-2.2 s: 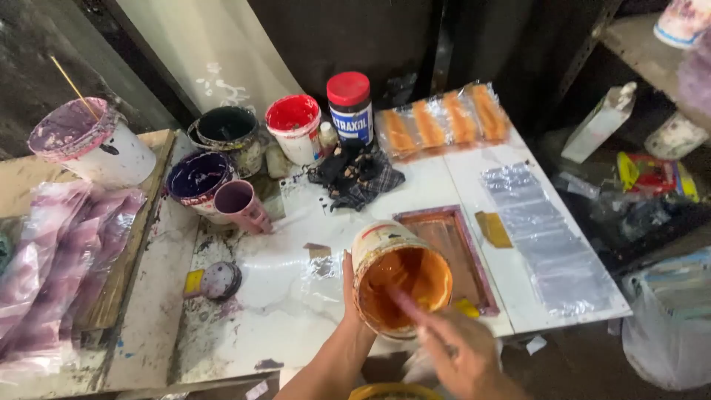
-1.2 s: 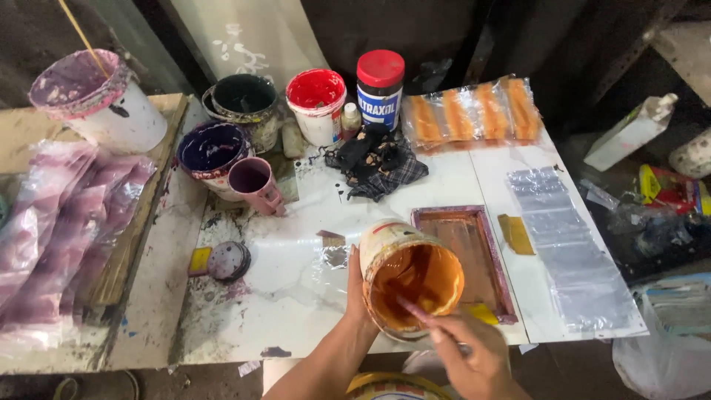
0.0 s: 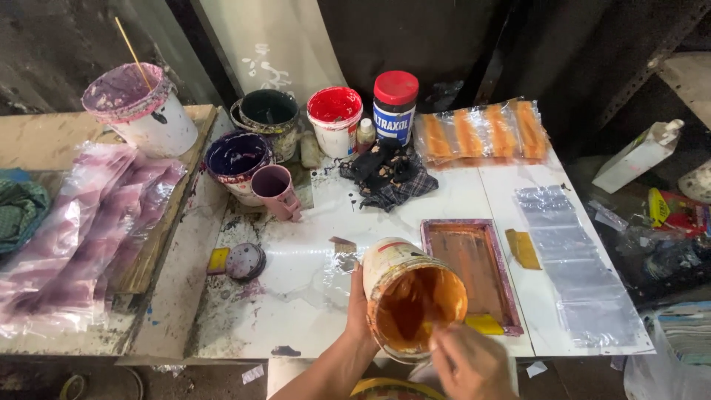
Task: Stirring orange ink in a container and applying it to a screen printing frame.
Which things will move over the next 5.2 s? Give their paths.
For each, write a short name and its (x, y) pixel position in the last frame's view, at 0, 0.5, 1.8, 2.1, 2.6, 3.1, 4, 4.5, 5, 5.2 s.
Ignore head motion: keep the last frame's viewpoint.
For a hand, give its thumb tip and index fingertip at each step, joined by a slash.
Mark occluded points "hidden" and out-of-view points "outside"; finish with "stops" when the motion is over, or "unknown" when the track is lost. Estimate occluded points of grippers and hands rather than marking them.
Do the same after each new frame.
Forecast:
white bucket of orange ink: (413, 298) (408, 299) (420, 292) (417, 290) (416, 293) (416, 289) (402, 278) (427, 284) (437, 268) (443, 251)
pink ink-stained stirring stick: (435, 320) (420, 333) (431, 329) (437, 313) (446, 311) (434, 323) (437, 311) (442, 323) (460, 310) (464, 298)
left hand: (355, 262)/(404, 261) (352, 265)/(397, 263) (370, 252)/(412, 257) (366, 251)/(408, 256) (367, 254)/(406, 256) (366, 252)/(407, 249) (368, 241)/(412, 240) (375, 245)/(414, 245) (381, 227)/(421, 229) (387, 207)/(429, 208)
right hand: (435, 340)/(436, 338) (435, 352)/(422, 334) (436, 344)/(428, 329) (442, 332)/(440, 315) (466, 339)/(457, 320) (436, 337)/(432, 324) (459, 345)/(455, 331) (446, 333)/(442, 321) (468, 332)/(467, 316) (475, 320)/(472, 307)

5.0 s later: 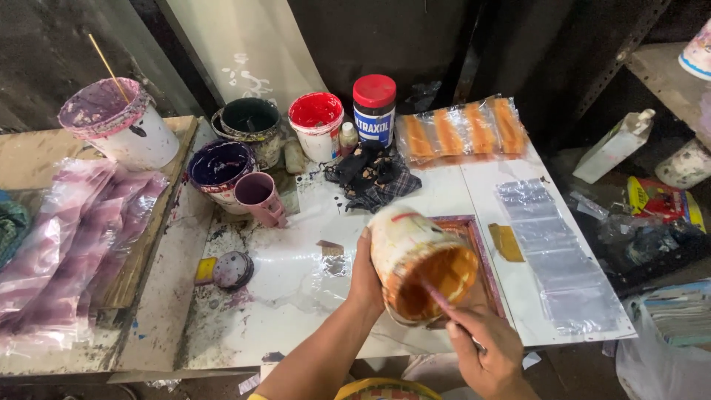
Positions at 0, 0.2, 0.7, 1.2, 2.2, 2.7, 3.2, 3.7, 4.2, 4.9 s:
white bucket of orange ink: (422, 264) (427, 248) (428, 244) (430, 258) (426, 277) (427, 278) (409, 275) (414, 273) stops
pink ink-stained stirring stick: (444, 304) (448, 292) (448, 287) (461, 280) (450, 291) (433, 296) (439, 290) (419, 306) (429, 299) (432, 300)
left hand: (365, 227)/(406, 227) (370, 207)/(411, 206) (378, 206)/(419, 204) (378, 225)/(420, 222) (375, 237)/(413, 240) (381, 237)/(419, 241) (370, 241)/(413, 245) (374, 236)/(417, 237) (366, 240)/(410, 239) (366, 240)/(401, 238)
right hand: (453, 325)/(451, 310) (459, 313)/(455, 300) (450, 311)/(452, 298) (467, 309)/(468, 299) (466, 307)/(460, 299) (436, 301)/(437, 307) (449, 313)/(447, 298) (427, 321)/(426, 317) (443, 321)/(441, 307) (448, 323)/(444, 307)

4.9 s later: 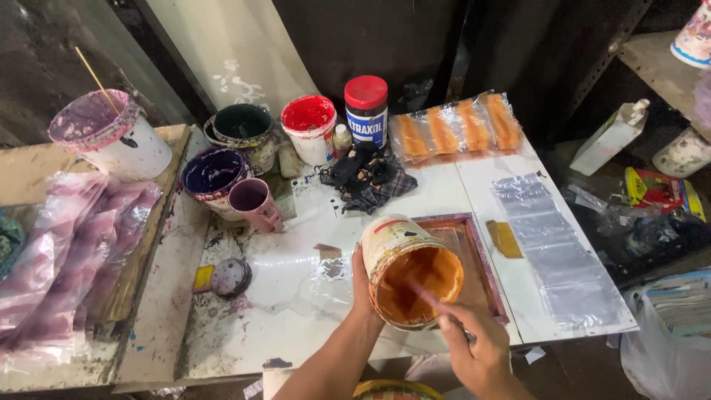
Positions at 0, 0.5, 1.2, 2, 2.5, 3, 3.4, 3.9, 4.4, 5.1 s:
white bucket of orange ink: (412, 272) (416, 272) (412, 270) (419, 271) (419, 268) (424, 268) (423, 270) (412, 253) (421, 257) (419, 266)
pink ink-stained stirring stick: (429, 299) (447, 289) (419, 310) (450, 277) (445, 284) (430, 308) (426, 311) (442, 287) (434, 301) (430, 304)
left hand: (362, 240)/(397, 236) (362, 239)/(401, 236) (365, 239)/(396, 236) (365, 236)/(406, 233) (365, 232)/(405, 231) (371, 232)/(414, 233) (371, 234)/(411, 235) (355, 218)/(397, 214) (367, 221)/(405, 220) (370, 228)/(409, 227)
right hand: (445, 321)/(442, 305) (451, 313)/(452, 304) (430, 328)/(423, 314) (451, 293)/(453, 282) (446, 305)/(446, 290) (430, 322)/(428, 313) (427, 321)/(422, 309) (445, 304)/(443, 291) (435, 313)/(432, 309) (432, 315)/(427, 304)

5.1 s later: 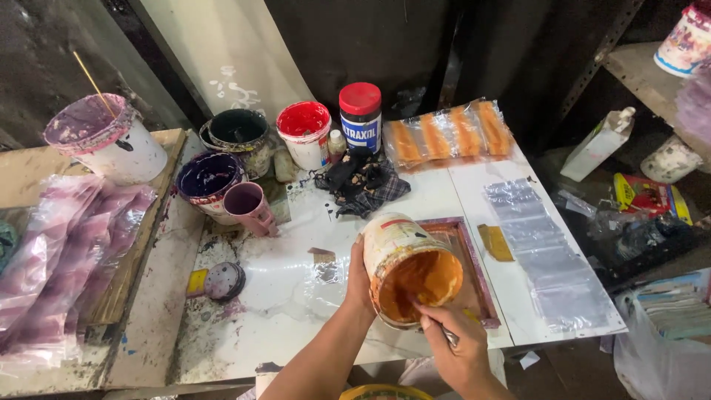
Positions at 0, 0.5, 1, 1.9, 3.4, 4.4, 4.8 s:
pink ink-stained stirring stick: (422, 308) (435, 295) (424, 313) (442, 296) (432, 284) (436, 286) (425, 279)
left hand: (363, 233)/(401, 231) (362, 244)/(397, 241) (362, 244)/(402, 243) (360, 232)/(393, 232) (361, 245)/(398, 245) (359, 243)/(396, 242) (355, 243)/(389, 242)
right hand: (424, 318)/(419, 308) (441, 308)/(437, 295) (423, 322)/(419, 315) (441, 309)/(441, 305) (434, 302)/(434, 293) (440, 298)/(438, 293) (429, 301)/(427, 294)

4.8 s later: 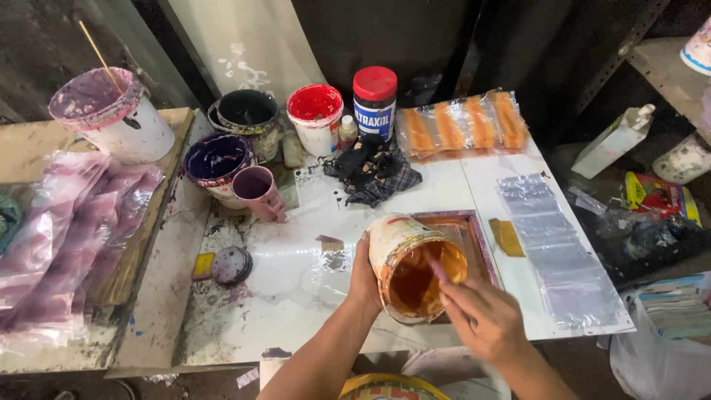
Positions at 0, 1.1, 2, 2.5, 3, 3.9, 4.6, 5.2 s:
white bucket of orange ink: (416, 268) (417, 272) (394, 251) (396, 254) (392, 251) (371, 237) (369, 244) (366, 247)
pink ink-stained stirring stick: (440, 273) (429, 297) (439, 288) (467, 274) (446, 280) (510, 264) (480, 264) (471, 268)
left hand: (367, 233)/(401, 233) (369, 236)/(408, 236) (340, 225)/(377, 219) (341, 227)/(381, 221) (338, 226)/(378, 220) (319, 220)/(350, 209) (314, 225)/(348, 217) (310, 229)/(346, 221)
right hand: (443, 295)/(441, 288) (428, 305)/(426, 297) (469, 306)/(460, 297) (510, 291)/(499, 283) (473, 301)/(467, 288) (541, 279)/(536, 272) (494, 285)/(490, 273) (480, 292)/(477, 279)

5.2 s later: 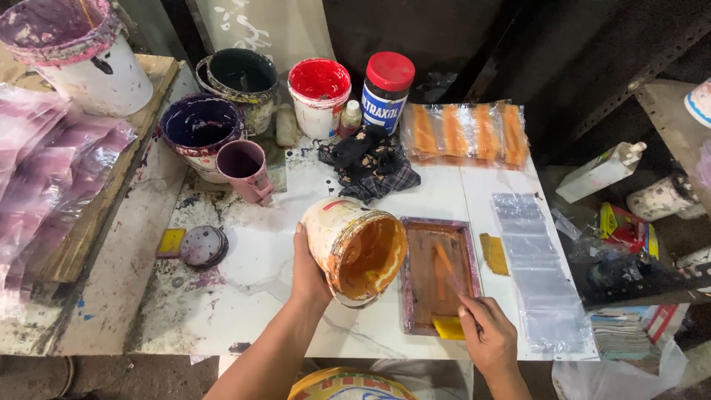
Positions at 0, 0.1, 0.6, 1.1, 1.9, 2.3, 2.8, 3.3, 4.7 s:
white bucket of orange ink: (355, 250) (355, 251) (354, 254) (357, 255) (365, 249) (362, 252) (372, 238) (329, 167) (291, 153)
pink ink-stained stirring stick: (457, 284) (455, 285) (468, 286) (470, 283) (480, 293) (393, 289) (400, 277) (362, 172) (314, 144)
left hand: (298, 224)/(336, 218) (297, 224)/(336, 217) (297, 227)/(337, 219) (300, 229)/(337, 222) (309, 224)/(345, 217) (301, 226)/(347, 217) (301, 207)/(309, 225) (305, 197)/(293, 182) (389, 305)/(390, 278)
right hand: (463, 310)/(461, 296) (466, 310)/(464, 295) (483, 304)/(480, 292) (486, 305)/(484, 294) (523, 337)/(516, 322) (435, 313)/(421, 290) (407, 260)/(396, 247) (339, 194)/(345, 173) (457, 346)/(455, 315)

